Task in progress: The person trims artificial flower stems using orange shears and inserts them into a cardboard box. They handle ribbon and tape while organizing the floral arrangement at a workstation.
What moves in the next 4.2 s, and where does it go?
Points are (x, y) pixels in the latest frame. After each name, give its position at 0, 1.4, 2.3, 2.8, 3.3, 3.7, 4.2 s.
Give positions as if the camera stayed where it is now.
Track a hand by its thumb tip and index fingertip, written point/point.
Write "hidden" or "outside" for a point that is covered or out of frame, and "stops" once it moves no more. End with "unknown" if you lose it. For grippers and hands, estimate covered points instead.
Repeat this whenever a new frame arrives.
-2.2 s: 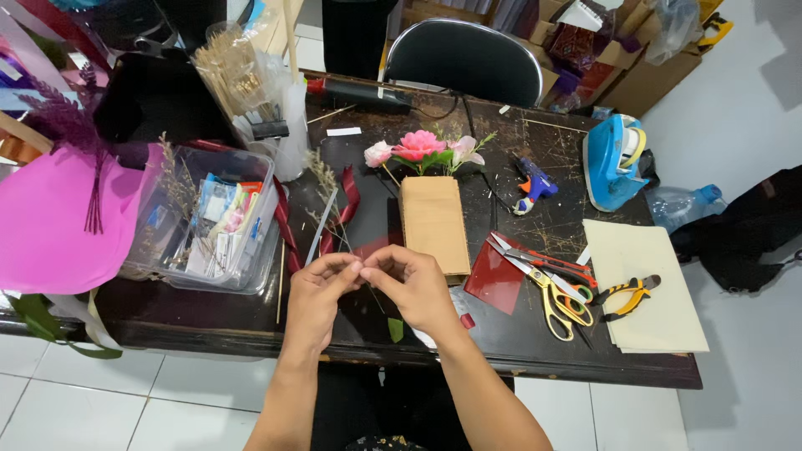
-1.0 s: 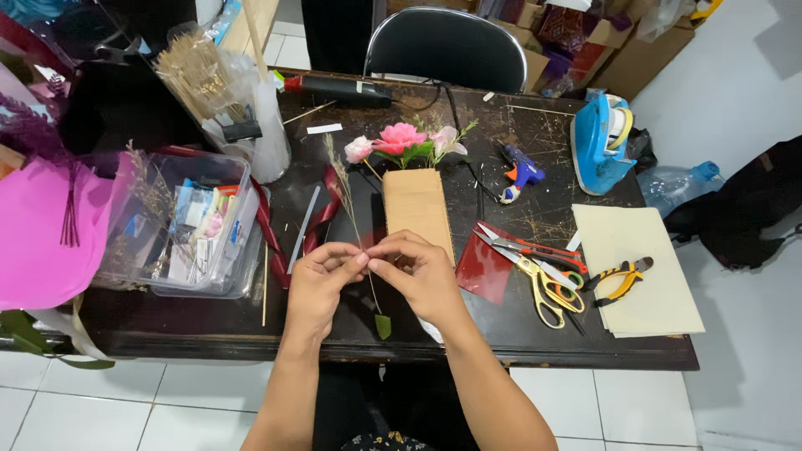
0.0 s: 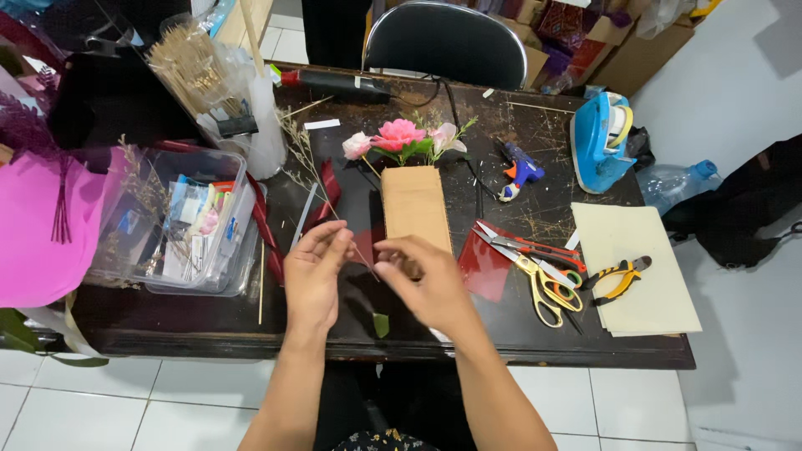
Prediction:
dried flower sprig: (321, 188) (343, 207) (343, 201) (351, 192) (358, 184) (488, 137) (492, 145)
left hand: (346, 232)/(342, 223) (380, 252)/(384, 250) (387, 252)/(392, 251) (346, 231)/(352, 227) (417, 262)/(415, 265) (407, 215)/(378, 196) (407, 237)/(366, 194)
right hand: (378, 269)/(375, 250) (385, 259)/(384, 260) (390, 262)/(387, 264) (446, 234)/(446, 230) (406, 245)/(407, 237) (466, 195)/(464, 193) (467, 193)/(466, 195)

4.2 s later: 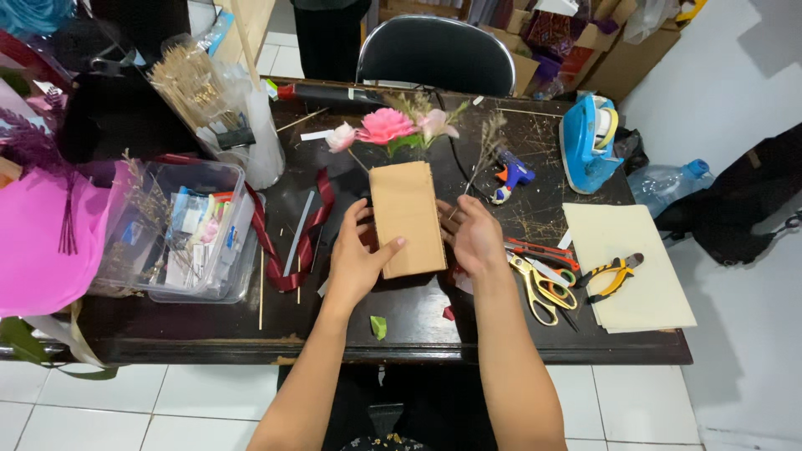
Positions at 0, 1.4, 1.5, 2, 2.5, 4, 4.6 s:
dried flower sprig: (484, 150) (479, 119) (482, 109) (433, 75) (439, 79) (453, 91) (449, 90)
cardboard box with flowers: (407, 217) (400, 223) (395, 225) (396, 231) stops
left hand: (403, 240)/(363, 201) (403, 238)/(379, 201) (404, 241)/(372, 199) (397, 248)/(382, 209) stops
right hand: (461, 198)/(461, 200) (449, 188)/(450, 186) (459, 158)/(461, 157) (418, 147)/(418, 148) (419, 157)/(419, 160) (425, 160)/(426, 167) (422, 165)/(423, 172)

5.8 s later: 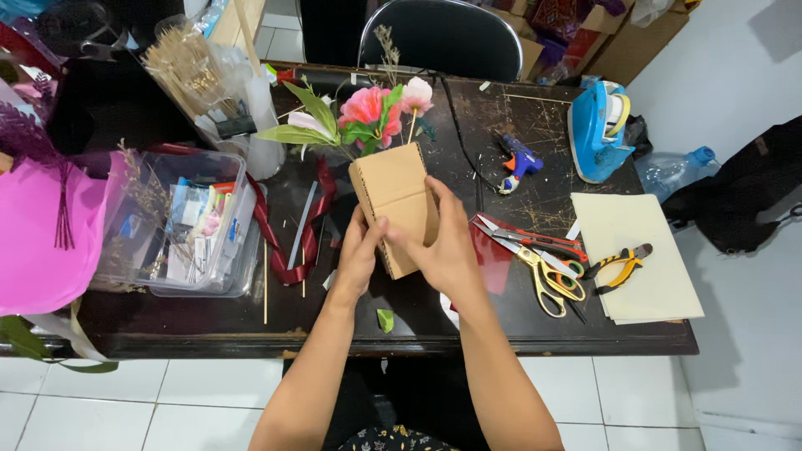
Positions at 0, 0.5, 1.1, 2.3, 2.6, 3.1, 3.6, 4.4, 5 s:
dried flower sprig: (390, 60) (405, 85) (433, 94) (442, 51) hidden hidden hidden hidden hidden
cardboard box with flowers: (396, 204) (416, 205) (433, 208) (468, 180) (404, 212) (398, 222) stops
purple fern bunch: (33, 140) (33, 140) (33, 140) (33, 140) (33, 140) (33, 140) (33, 140) (21, 134) (350, 132)
dark red ribbon: (293, 248) (293, 248) (298, 263) (293, 227) (290, 234) stops
left hand: (384, 213)/(378, 192) (398, 218)/(385, 205) (281, 279)/(276, 271) (358, 265)/(345, 243) (403, 263)/(371, 220) (373, 266)/(358, 236) (204, 291)/(188, 274) (35, 226)/(60, 222) (359, 265)/(359, 253)
right hand: (386, 236)/(428, 179) (405, 239)/(451, 179) (428, 218)/(457, 188) (492, 218)/(495, 194) (438, 240)/(429, 222) (406, 252)/(429, 224) (302, 243)/(302, 241) (194, 253)/(195, 259) (359, 230)/(355, 222)

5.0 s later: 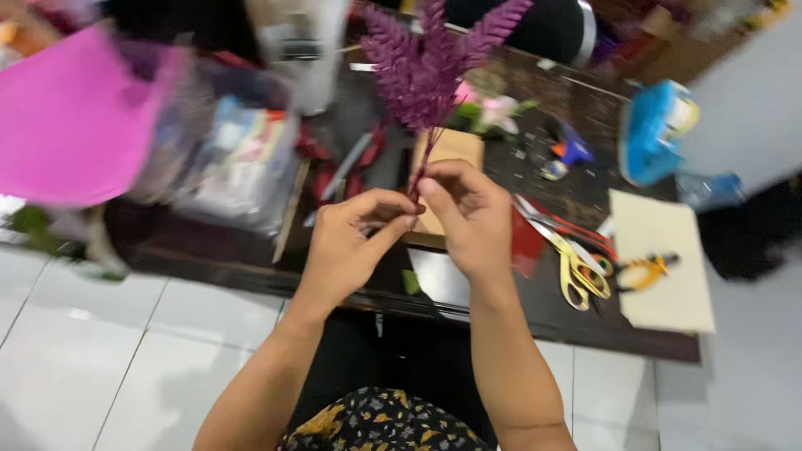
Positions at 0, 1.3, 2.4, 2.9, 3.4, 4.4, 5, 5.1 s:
purple fern bunch: (429, 75) (424, 58) (450, 41) (447, 50) (449, 46) (477, 64) (467, 62) (469, 63)
orange-handled scissors: (586, 256) (586, 256) (540, 163) (481, 158) (483, 157) (503, 149) (484, 150) (509, 141)
left hand: (413, 220)/(417, 206) (440, 146)/(437, 128) (466, 122)/(461, 108) (465, 129)/(458, 114) (469, 132)/(464, 116) (457, 129)/(462, 135) (435, 113)/(455, 105) (443, 115)/(456, 112)
right hand: (423, 182)/(421, 173) (613, 273)/(618, 270) (524, 175)/(530, 174) (486, 169)/(475, 187) (485, 167)/(471, 191) (522, 146)/(528, 134) (496, 169)/(496, 145) (505, 166)/(504, 138)

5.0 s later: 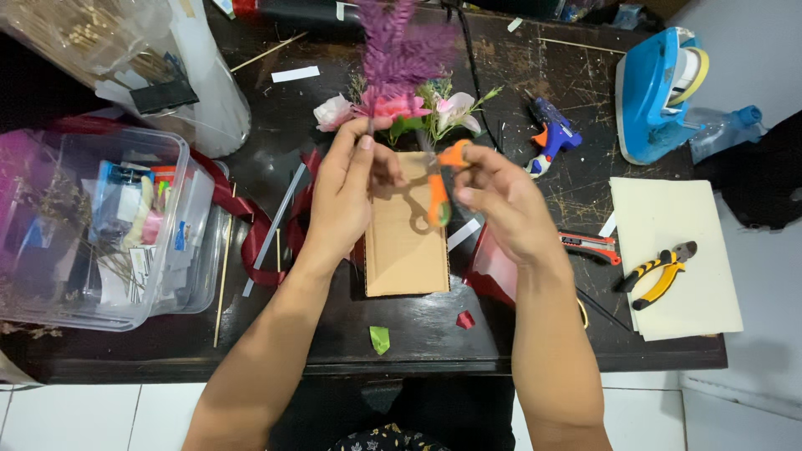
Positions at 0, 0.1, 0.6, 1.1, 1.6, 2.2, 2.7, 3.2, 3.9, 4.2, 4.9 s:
purple fern bunch: (401, 60) (402, 61) (421, 77) (435, 82) (386, 128) (395, 130) (393, 124) (389, 121) (380, 130) (386, 131) (383, 150)
orange-handled scissors: (439, 173) (467, 161) (471, 165) (462, 172) (456, 180) (471, 176) (464, 175) (456, 178) (460, 176) (466, 174) (473, 181)
left hand: (364, 142)/(389, 125) (374, 144)/(393, 134) (397, 160)/(406, 141) (426, 175)/(422, 160) (336, 125)/(314, 100) (366, 150)/(342, 106) (372, 139)/(328, 112) (371, 138)/(320, 104) (365, 130)/(347, 122) (362, 132)/(350, 124) (356, 137)/(345, 120)
right hand: (457, 197)/(455, 161) (465, 197)/(463, 153) (461, 200)/(468, 150) (428, 189)/(461, 154) (445, 204)/(466, 171) (457, 203)/(473, 164) (457, 194)/(478, 162) (447, 197)/(466, 165) (453, 194)/(468, 162) (454, 192)/(473, 160) (464, 201)/(478, 165)

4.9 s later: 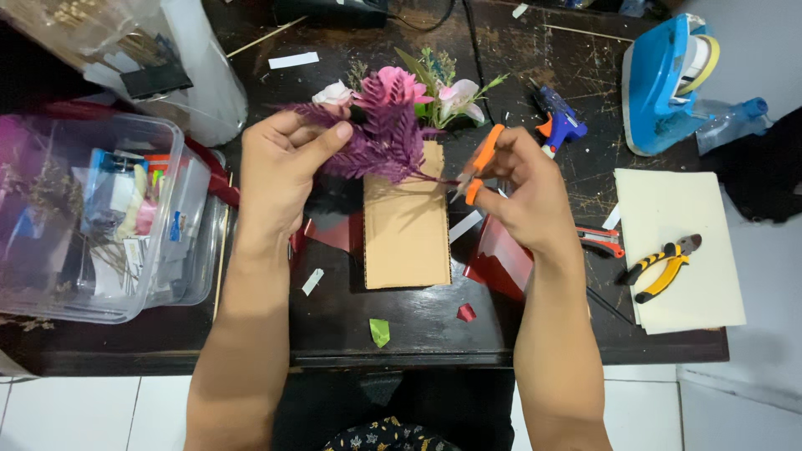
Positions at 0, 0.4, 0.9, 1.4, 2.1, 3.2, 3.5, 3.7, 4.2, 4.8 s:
purple fern bunch: (382, 138) (397, 124) (378, 145) (371, 150) (371, 147) (375, 135) (374, 139) (374, 139) (389, 157) (393, 163)
orange-handled scissors: (475, 170) (511, 152) (491, 159) (489, 153) (486, 153) (483, 151) (477, 156) (479, 153) (445, 195) (447, 196)
left hand: (355, 124)/(343, 107) (308, 101)/(316, 86) (359, 124)/(349, 121) (355, 124)/(338, 113) (363, 131)/(354, 116) (365, 130)/(346, 120) (368, 136)/(365, 117) (371, 144)/(376, 117) (385, 162)/(396, 132) (384, 169)/(406, 140)
right hand: (466, 191)/(480, 154) (482, 165)/(505, 139) (466, 181)/(486, 153) (474, 177)/(499, 143) (457, 181)/(484, 143) (450, 173)/(479, 137) (447, 182)/(474, 141) (460, 183)/(491, 148) (463, 225)/(482, 225) (460, 224)/(487, 230)

